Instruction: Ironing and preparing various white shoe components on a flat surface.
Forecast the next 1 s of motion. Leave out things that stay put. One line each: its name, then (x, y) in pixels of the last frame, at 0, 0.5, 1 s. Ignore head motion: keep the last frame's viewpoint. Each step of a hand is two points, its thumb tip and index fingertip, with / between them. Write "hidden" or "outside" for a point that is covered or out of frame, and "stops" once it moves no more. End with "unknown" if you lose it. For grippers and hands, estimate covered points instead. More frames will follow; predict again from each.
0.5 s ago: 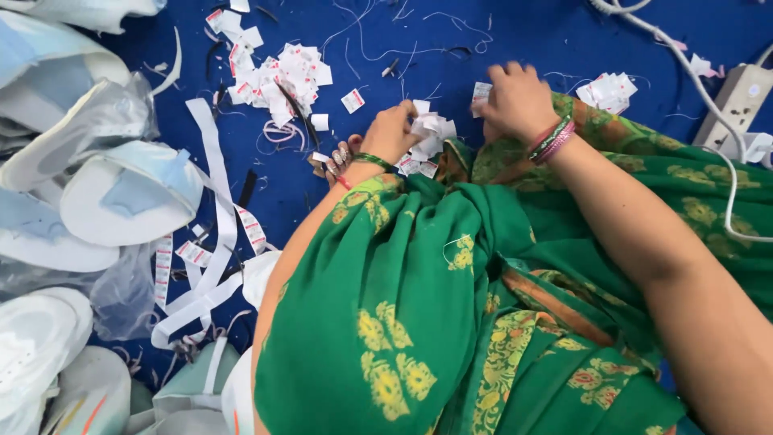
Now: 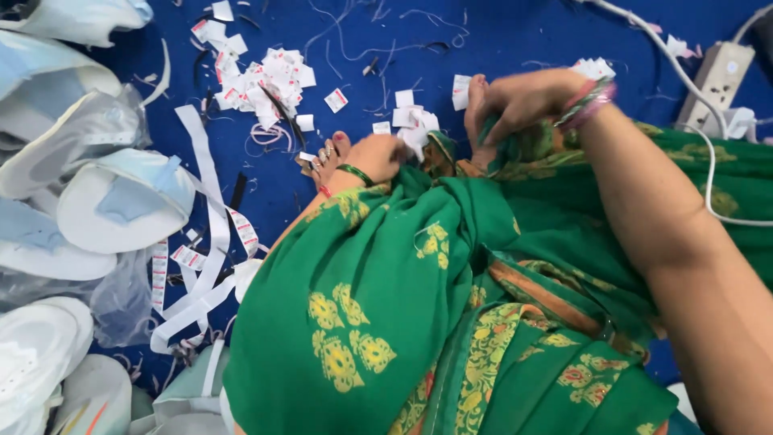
left hand: (394, 162)/(400, 156) (387, 184)/(368, 180) (306, 102)/(306, 75)
right hand: (483, 145)/(479, 134) (439, 179)/(437, 158) (487, 45)/(481, 17)

